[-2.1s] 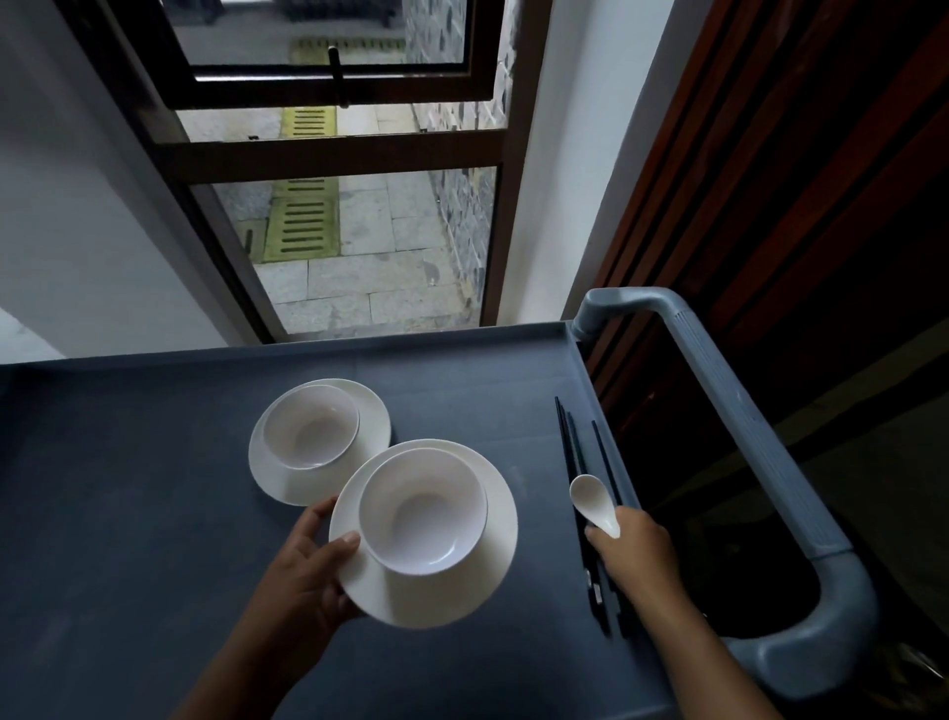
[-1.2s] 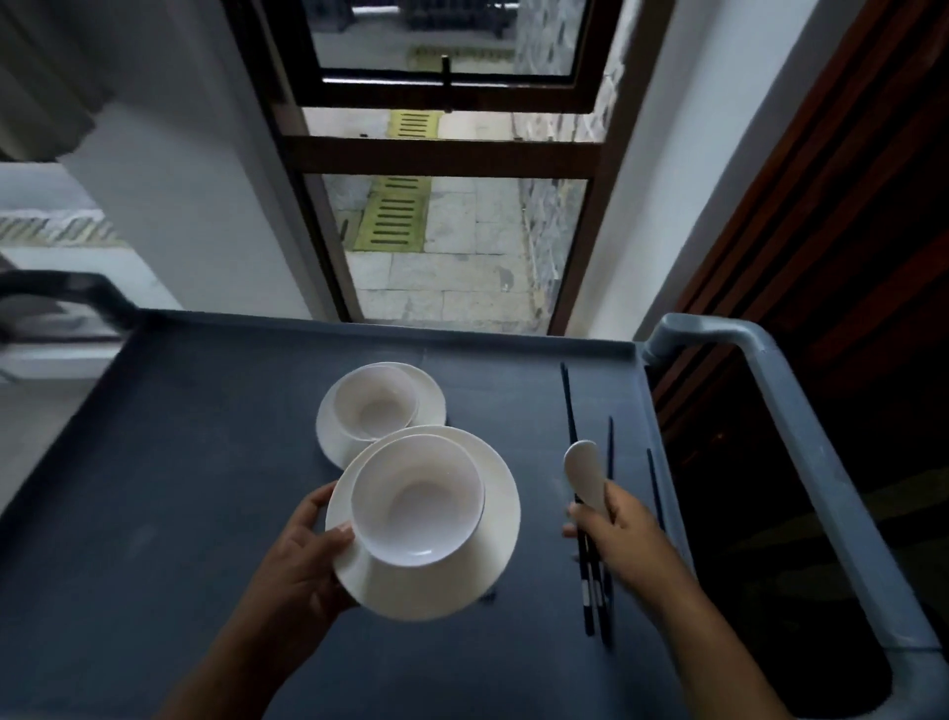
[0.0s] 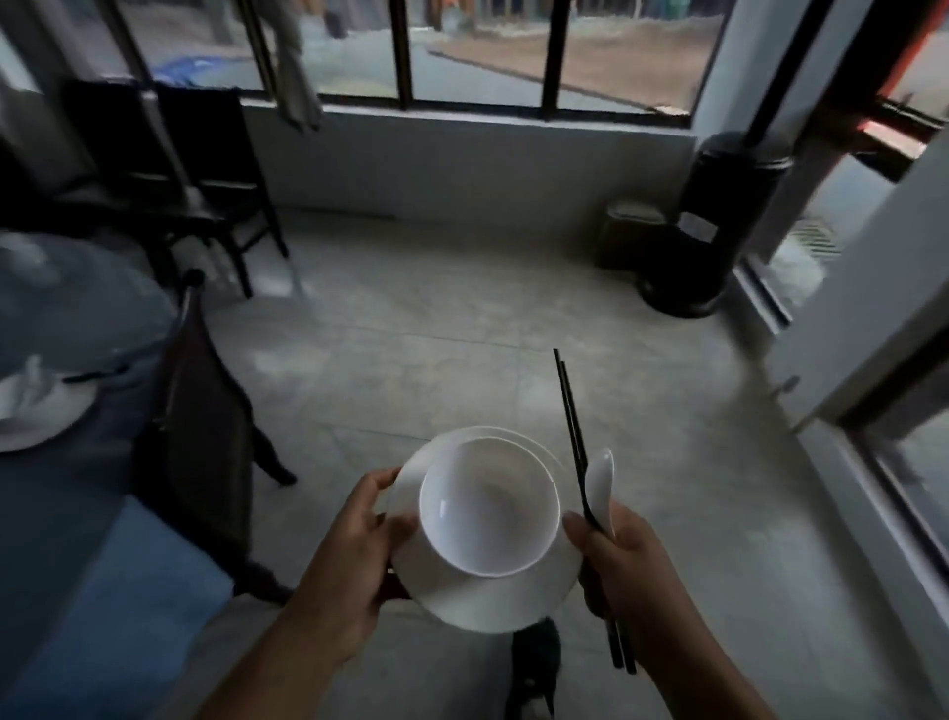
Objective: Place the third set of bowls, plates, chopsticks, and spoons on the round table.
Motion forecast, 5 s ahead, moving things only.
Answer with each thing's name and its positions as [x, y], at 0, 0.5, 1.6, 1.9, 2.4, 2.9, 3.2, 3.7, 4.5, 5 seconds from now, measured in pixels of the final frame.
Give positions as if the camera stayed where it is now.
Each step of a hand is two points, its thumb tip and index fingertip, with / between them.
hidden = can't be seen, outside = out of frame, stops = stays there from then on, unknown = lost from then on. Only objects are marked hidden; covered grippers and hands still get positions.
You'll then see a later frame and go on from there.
white bowl: [489, 505] [364, 282] [174, 141] [128, 133] [14, 106] outside outside outside outside outside
white plate: [483, 543] [375, 323] [192, 173] [145, 164] [34, 137] outside outside outside outside outside
pair of black chopsticks: [590, 508] [420, 262] [204, 131] [152, 125] [31, 95] outside outside outside outside outside
white soup spoon: [601, 490] [419, 247] [200, 126] [148, 121] [29, 95] outside outside outside outside outside
left hand: [421, 512]/[422, 475] [323, 304]/[313, 291] [148, 144]/[146, 144] [97, 139]/[95, 135] outside outside outside outside outside outside
right hand: [570, 522]/[576, 545] [416, 279]/[421, 280] [203, 139]/[206, 144] [151, 134]/[157, 136] [32, 106]/[40, 102] outside outside outside outside outside

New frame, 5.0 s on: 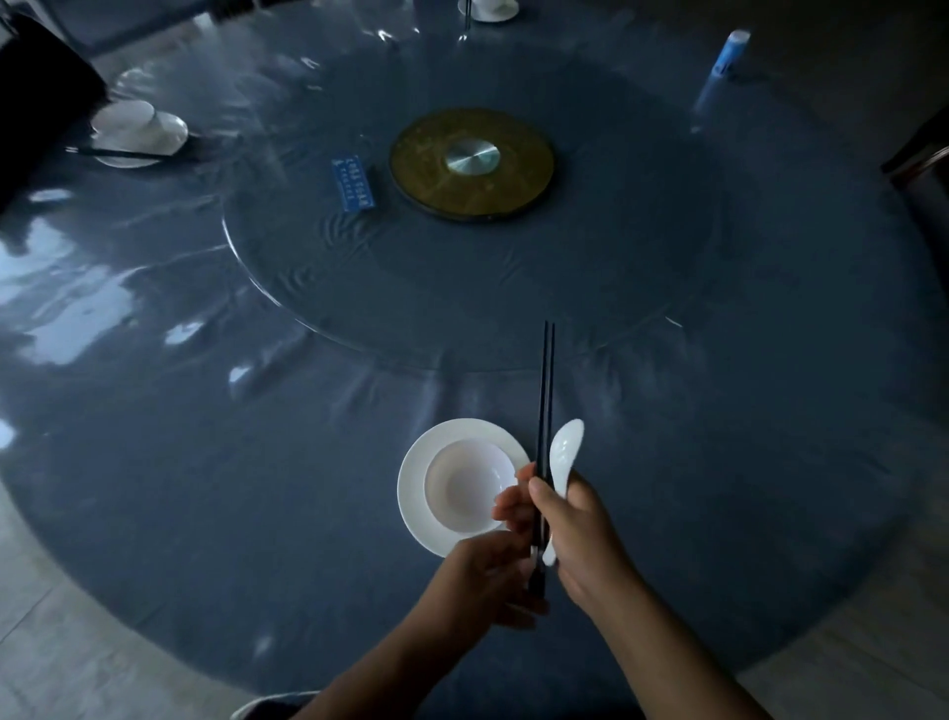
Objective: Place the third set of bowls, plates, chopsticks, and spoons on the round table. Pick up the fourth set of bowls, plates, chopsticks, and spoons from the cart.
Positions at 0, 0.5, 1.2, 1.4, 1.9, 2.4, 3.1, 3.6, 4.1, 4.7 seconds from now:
white bowl: [469, 485] [469, 485] [469, 485] [469, 485] [468, 487] [470, 485] [276, 643] hidden hidden hidden
pair of black chopsticks: [543, 457] [540, 478] [513, 495] [512, 495] [512, 495] [512, 495] hidden hidden hidden hidden
white soup spoon: [562, 466] [567, 413] [509, 393] [517, 394] [488, 479] [471, 483] [295, 657] hidden hidden hidden
left hand: [526, 564]/[538, 563] [528, 583]/[528, 595] [514, 573]/[511, 601] [508, 569]/[504, 613] [436, 500]/[436, 451] [433, 493]/[429, 463] outside outside outside outside
right hand: [534, 484]/[518, 479] [548, 430]/[531, 435] [502, 412]/[516, 425] [508, 408]/[530, 415] [506, 482]/[522, 467] [483, 475]/[519, 465] outside outside outside outside

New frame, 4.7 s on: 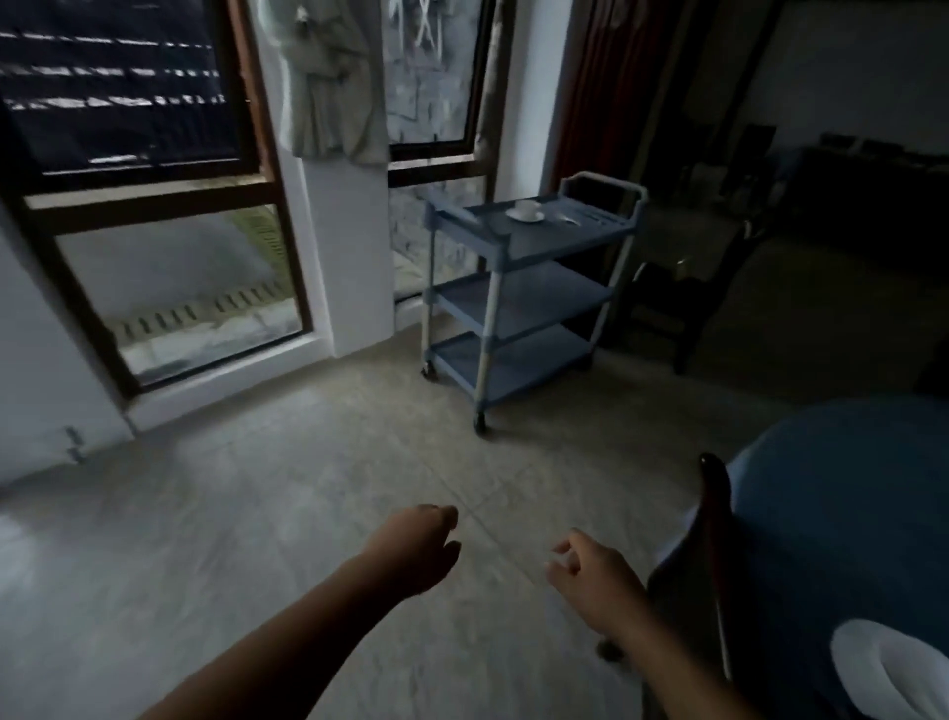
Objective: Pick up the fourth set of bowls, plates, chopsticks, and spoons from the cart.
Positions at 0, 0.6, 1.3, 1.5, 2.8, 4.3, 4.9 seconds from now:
white bowl: [528, 208] [528, 208] [528, 208] [528, 208] [532, 204] [575, 205] [559, 213]
white plate: [525, 217] [525, 217] [525, 217] [525, 217] [532, 211] [578, 214] [565, 225]
pair of black chopsticks: [592, 215] [592, 215] [592, 215] [592, 215] [592, 215] [591, 220] [554, 213]
white soup spoon: [568, 220] [568, 220] [568, 220] [568, 220] [568, 220] [584, 214] [546, 202]
left hand: [460, 542]/[450, 524] [538, 305]/[532, 305] [551, 232]/[545, 234] [546, 227]/[539, 229] [521, 215]/[513, 209] [571, 215]/[560, 214] [571, 228]/[556, 228]
right hand: [543, 565]/[554, 561] [576, 316]/[582, 319] [571, 235]/[575, 238] [565, 226]/[568, 229] [544, 212]/[545, 209] [588, 221]/[590, 222] [551, 215]/[550, 216]

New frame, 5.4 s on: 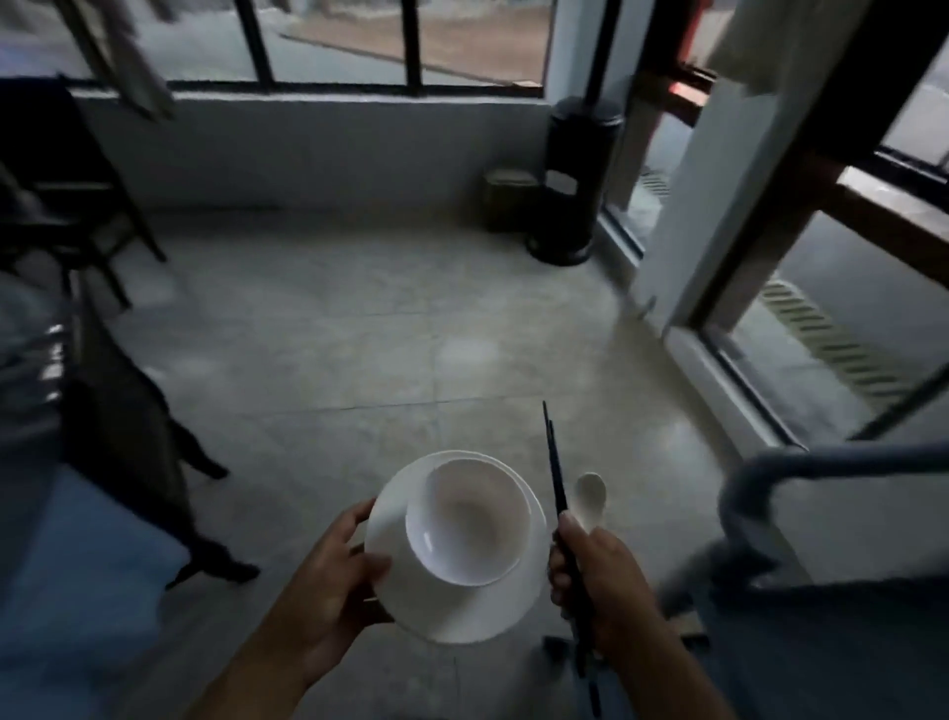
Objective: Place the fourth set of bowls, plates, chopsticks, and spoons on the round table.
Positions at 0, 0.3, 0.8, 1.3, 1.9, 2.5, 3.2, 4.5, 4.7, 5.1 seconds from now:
white bowl: [469, 521] [342, 397] [282, 248] [167, 189] [29, 130] outside outside outside outside hidden
white plate: [457, 558] [343, 432] [293, 275] [180, 209] [46, 148] outside outside outside outside hidden
pair of black chopsticks: [569, 549] [441, 412] [355, 266] [229, 201] [89, 146] outside outside outside outside hidden
white soup spoon: [589, 505] [438, 366] [338, 235] [209, 177] [67, 126] outside outside outside outside hidden
left hand: [392, 576]/[396, 511] [298, 472]/[290, 429] [263, 310]/[247, 296] [161, 236]/[145, 237] [30, 171]/[10, 170] outside outside outside outside unknown
right hand: [557, 518]/[556, 546] [425, 390]/[424, 412] [330, 253]/[346, 269] [203, 194]/[225, 207] [64, 143]/[88, 152] outside outside outside outside unknown

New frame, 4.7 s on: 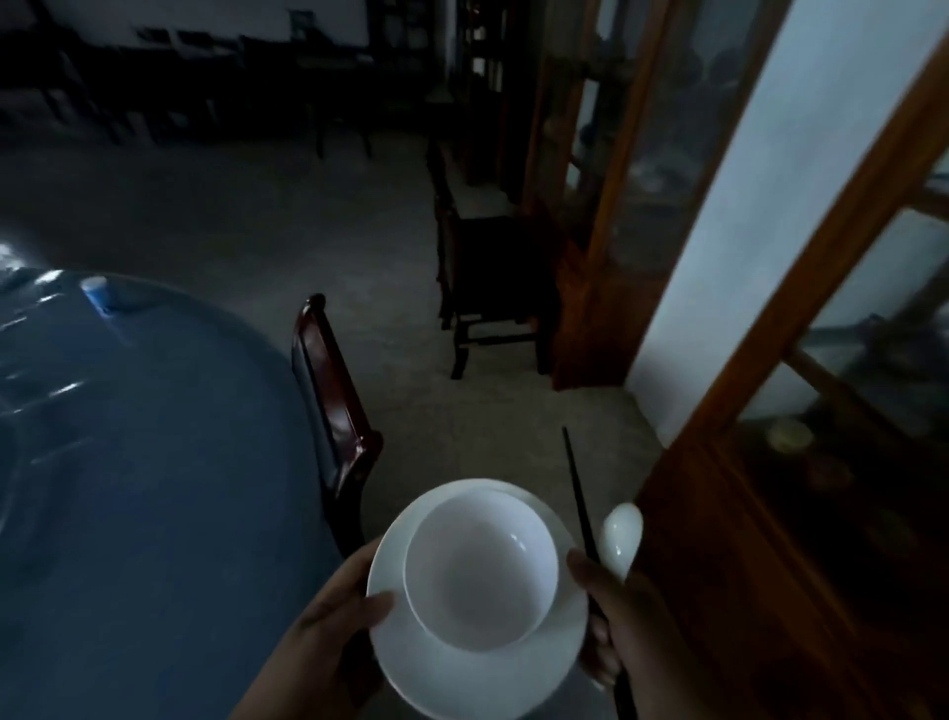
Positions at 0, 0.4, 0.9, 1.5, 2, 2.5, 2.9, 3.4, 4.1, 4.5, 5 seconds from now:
white bowl: [480, 570] [427, 340] [325, 265] [232, 327] [166, 435] [158, 440] stops
white plate: [477, 612] [430, 369] [333, 285] [251, 335] [181, 442] [180, 455] stops
pair of black chopsticks: [596, 572] [493, 334] [367, 248] [237, 299] [170, 398] [170, 390] [153, 363] [154, 386] [182, 429] stops
white soup spoon: [620, 543] [503, 319] [368, 240] [213, 295] [157, 401] [153, 394] [142, 352] [114, 382] [106, 442] [106, 441] [128, 409]
left hand: [399, 619]/[415, 545] [387, 377]/[380, 352] [300, 295]/[284, 285] [251, 340]/[214, 359] [169, 477]/[126, 477] [168, 473]/[151, 495] [228, 352]/[232, 360] [227, 377]/[235, 375] [241, 410]/[251, 424] [239, 410]/[249, 426] [222, 440]/[236, 449]
right hand: [568, 559]/[602, 627] [475, 325]/[498, 348] [352, 250]/[378, 255] [226, 309]/[247, 314] [170, 413]/[189, 398] [162, 402]/[182, 402] [141, 374]/[158, 377] [115, 397]/[139, 405] [123, 449]/[133, 436] [117, 448]/[133, 434] [129, 401]/[139, 397]

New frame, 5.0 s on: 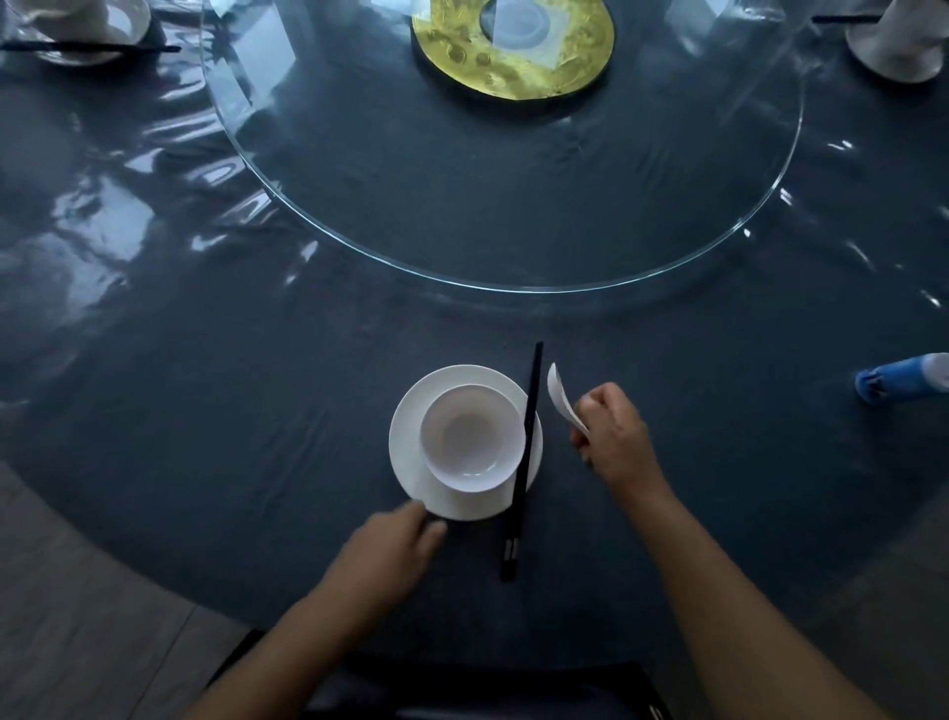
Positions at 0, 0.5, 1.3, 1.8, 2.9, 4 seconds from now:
white soup spoon: [565, 402] [480, 441] [479, 432] [488, 432] stops
left hand: [444, 517]/[423, 533] [436, 435]/[446, 400] [431, 447]/[428, 396] [415, 443]/[412, 417] [472, 519]/[492, 556] [465, 524]/[484, 554]
right hand: [581, 404]/[582, 419] [496, 441]/[525, 425] [534, 433]/[520, 413] [551, 405]/[532, 412] [530, 371]/[536, 393] [530, 374]/[529, 392]

